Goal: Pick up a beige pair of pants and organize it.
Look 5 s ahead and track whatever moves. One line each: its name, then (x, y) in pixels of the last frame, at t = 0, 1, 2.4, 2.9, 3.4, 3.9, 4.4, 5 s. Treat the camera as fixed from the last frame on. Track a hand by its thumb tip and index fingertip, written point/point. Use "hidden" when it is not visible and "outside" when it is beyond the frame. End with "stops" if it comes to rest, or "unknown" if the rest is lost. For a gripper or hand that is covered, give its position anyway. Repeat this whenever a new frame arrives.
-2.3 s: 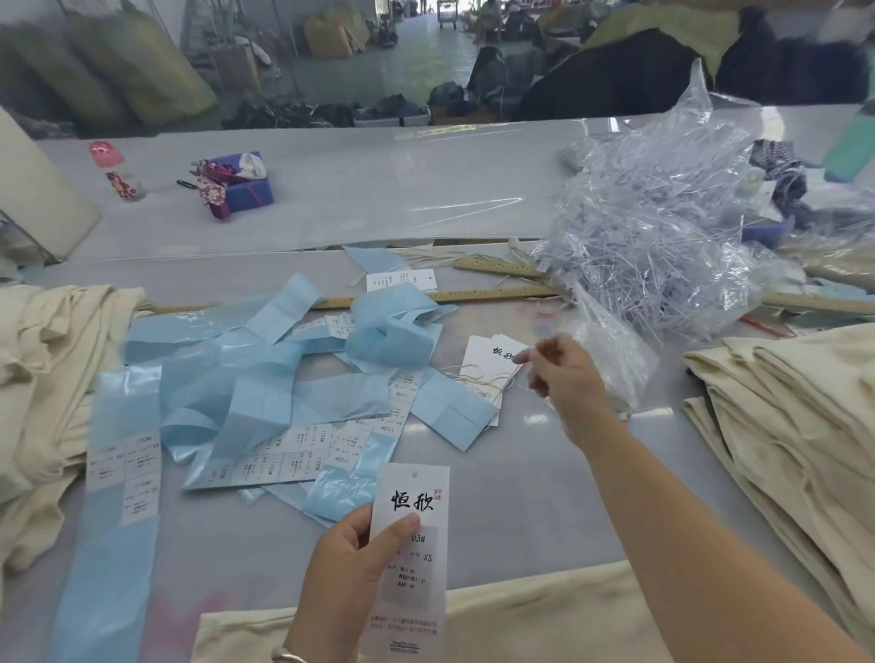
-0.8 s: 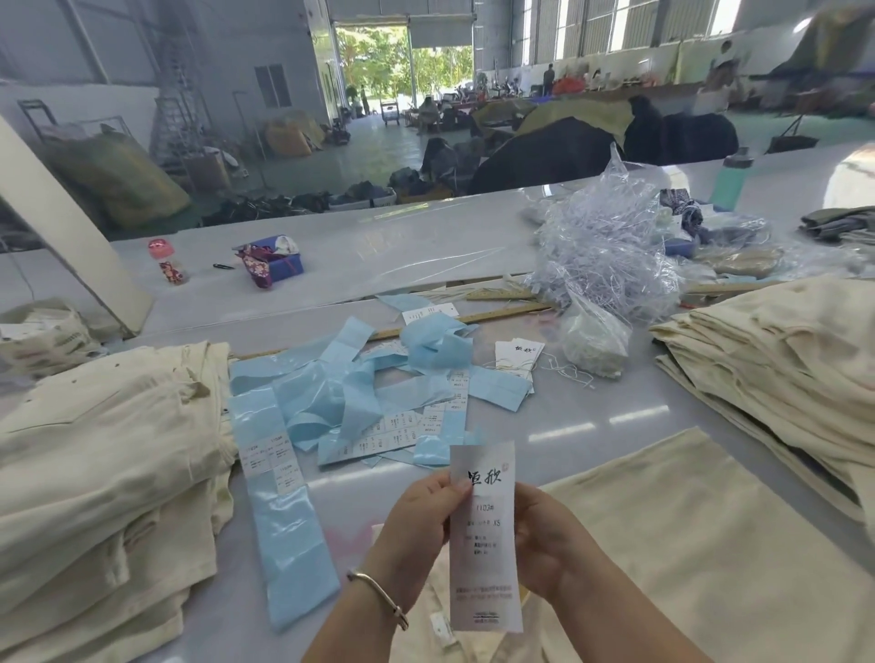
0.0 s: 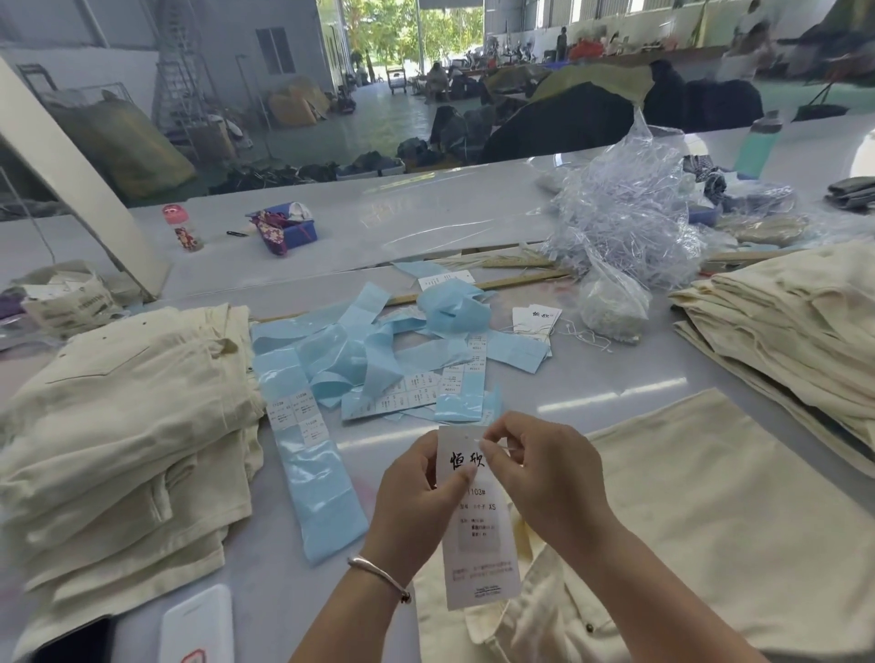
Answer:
beige pants: (670, 533) (670, 533) (653, 534) (649, 538) (646, 539) (645, 537) (656, 521) (656, 521)
white hang tag: (477, 519) (500, 502) hidden (594, 513) (589, 523) (594, 507) (556, 507) (585, 515)
left hand: (469, 464)/(471, 449) (477, 453)/(483, 465) (499, 515)/(496, 501) (479, 521)/(473, 522) (483, 510)/(479, 525) (462, 491)/(464, 499) (422, 476)/(431, 483) (486, 496)/(489, 497)
right hand: (480, 439)/(487, 447) (491, 457)/(490, 458) (553, 402)/(553, 404) (480, 512)/(481, 524) (489, 516)/(479, 510) (500, 514)/(483, 486) (571, 504)/(555, 507) (518, 515)/(512, 509)

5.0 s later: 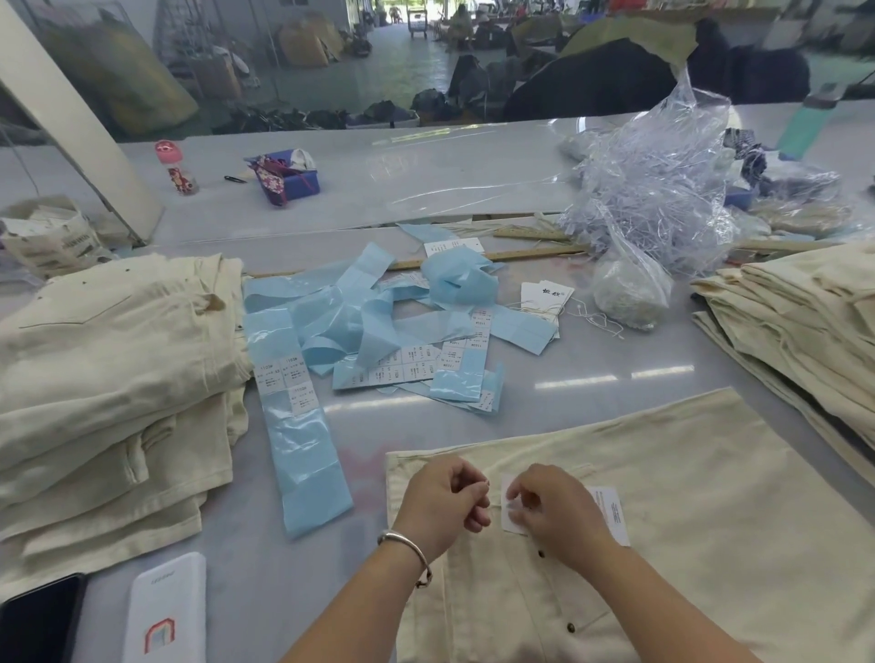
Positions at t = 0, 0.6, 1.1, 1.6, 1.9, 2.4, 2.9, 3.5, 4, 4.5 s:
beige pants: (649, 533) (649, 533) (649, 533) (649, 533) (649, 533) (641, 529) (665, 503) outside outside outside
white hang tag: (581, 513) (522, 512) (524, 514) (525, 516) (524, 515) (557, 528) stops
left hand: (479, 486)/(482, 489) (493, 471)/(494, 484) (493, 471)/(494, 485) (510, 484)/(493, 486) (525, 471)/(509, 453) (602, 483)/(563, 438) (670, 440)/(684, 453) outside unknown
right hand: (510, 506)/(505, 500) (507, 470)/(504, 469) (505, 474)/(503, 474) (506, 481)/(507, 453) (537, 485)/(540, 468) (686, 582)/(725, 625) (672, 578)/(735, 532) outside unknown

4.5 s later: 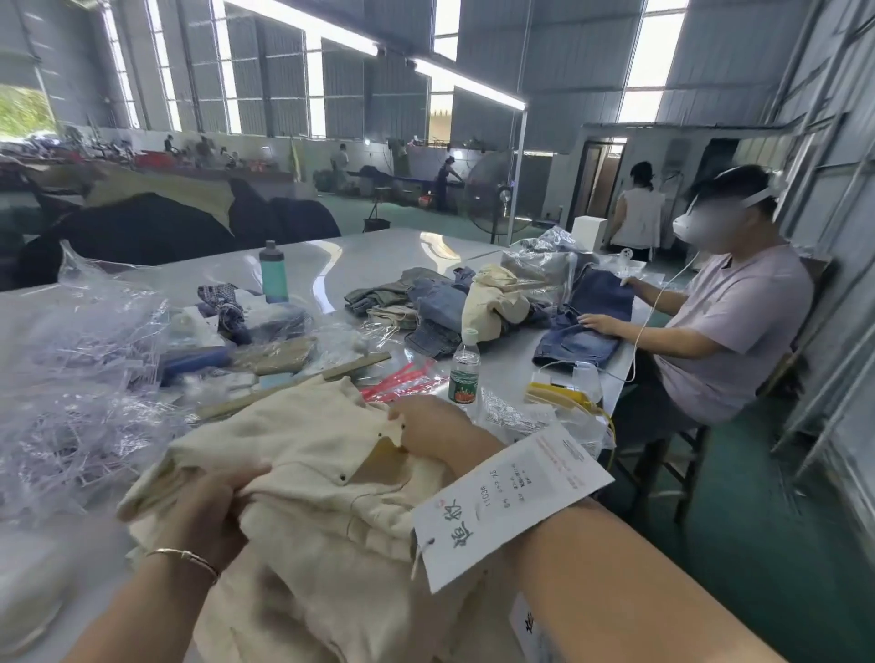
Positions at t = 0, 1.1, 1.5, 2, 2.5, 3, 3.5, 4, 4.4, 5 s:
beige pants: (328, 485) (115, 572) stops

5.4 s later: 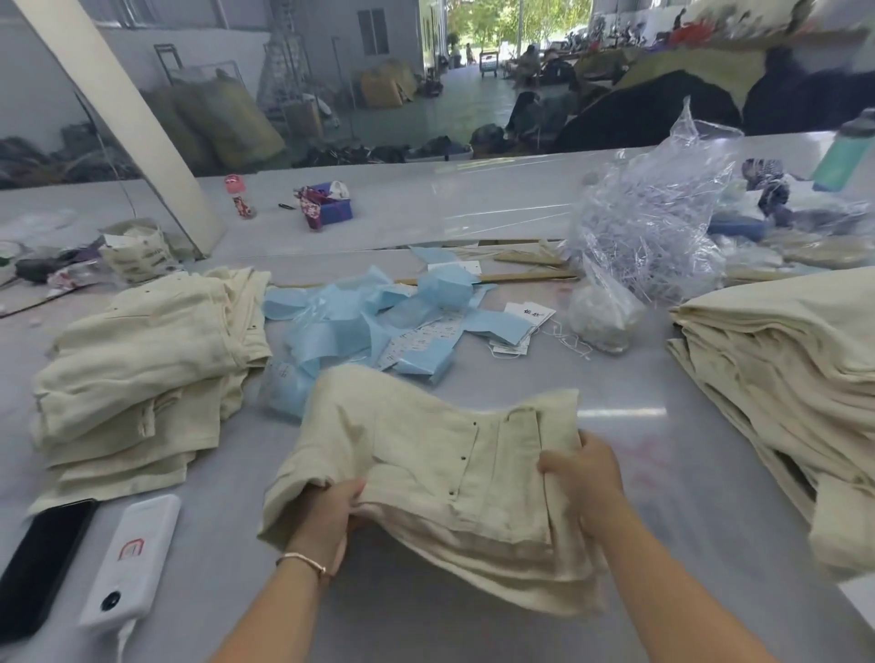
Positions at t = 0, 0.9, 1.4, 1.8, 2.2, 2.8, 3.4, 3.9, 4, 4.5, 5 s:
beige pants: (437, 472) (268, 421) (336, 373) (375, 438) (404, 487) (411, 481) (405, 481) (402, 477) (401, 478) (402, 477) (405, 486)
long blue label strip: (284, 387) (465, 427) (486, 374) (444, 384) stops
left hand: (367, 479)/(375, 458) (230, 416)/(227, 416) (336, 390)/(347, 370) unknown
right hand: (541, 465)/(542, 445) (409, 447)/(396, 419) (425, 398)/(431, 379) (523, 420)/(537, 439) (516, 483)/(541, 426) (545, 513)/(521, 494) (551, 471)/(561, 458) (547, 477)/(539, 463) (545, 471)/(540, 462) (559, 470)/(548, 463) (436, 379)/(427, 372)

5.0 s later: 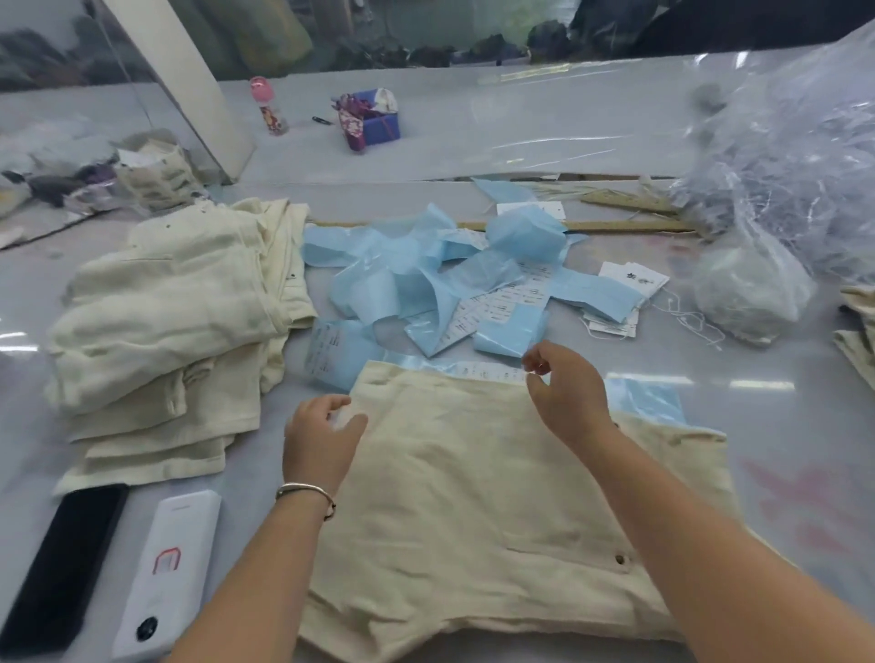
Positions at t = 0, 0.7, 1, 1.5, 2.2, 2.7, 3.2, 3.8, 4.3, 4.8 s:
beige pants: (492, 513) (443, 463) (392, 397) stops
long blue label strip: (479, 372) (444, 374) (424, 372) (350, 244) (391, 344) (381, 332) (386, 336) (351, 339) (349, 326) (349, 336)
folded blue label strip: (479, 276) (479, 276) (479, 276) (479, 276) (459, 277) (427, 278) (430, 277) (465, 292) stops
left hand: (363, 416)/(352, 403) (367, 400)/(360, 415) (360, 354)/(361, 352) (295, 194)/(316, 214) (337, 290)/(331, 298) (337, 270)/(320, 241) (384, 264)/(379, 245) (331, 318)/(348, 279) (357, 295)/(357, 237) (363, 280)/(355, 307)
right hand: (534, 375)/(521, 365) (458, 393)/(462, 358) (452, 387)/(452, 362) (362, 241)/(363, 233) (448, 296)/(450, 308) (424, 293)/(414, 272) (429, 264)/(418, 257) (376, 307)/(366, 256) (391, 260)/(403, 237) (399, 245)/(400, 250)

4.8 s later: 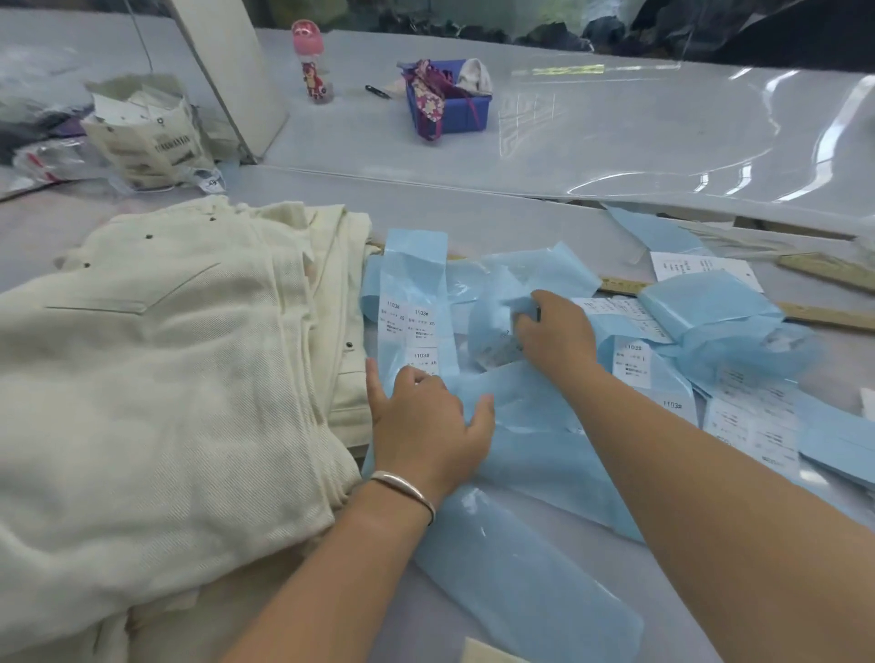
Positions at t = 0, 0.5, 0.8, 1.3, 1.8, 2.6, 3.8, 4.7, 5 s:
long blue label strip: (472, 526) (501, 523) stops
curled blue label strip: (520, 294) (559, 284) (580, 267) (544, 328) (538, 379) (569, 325) stops
small white sticker label: hidden hidden (545, 328) (531, 357) (528, 364) (863, 518) outside outside outside
left hand: (484, 388)/(454, 422) (520, 318)/(509, 293) (519, 280)/(541, 286) (510, 312)/(529, 320) (517, 316)/(526, 329) (652, 342)/(615, 320) outside outside outside
right hand: (526, 314)/(533, 326) (573, 297)/(563, 297) (700, 219)/(700, 207) (589, 324)/(560, 310) (545, 346)/(543, 332) outside outside outside outside

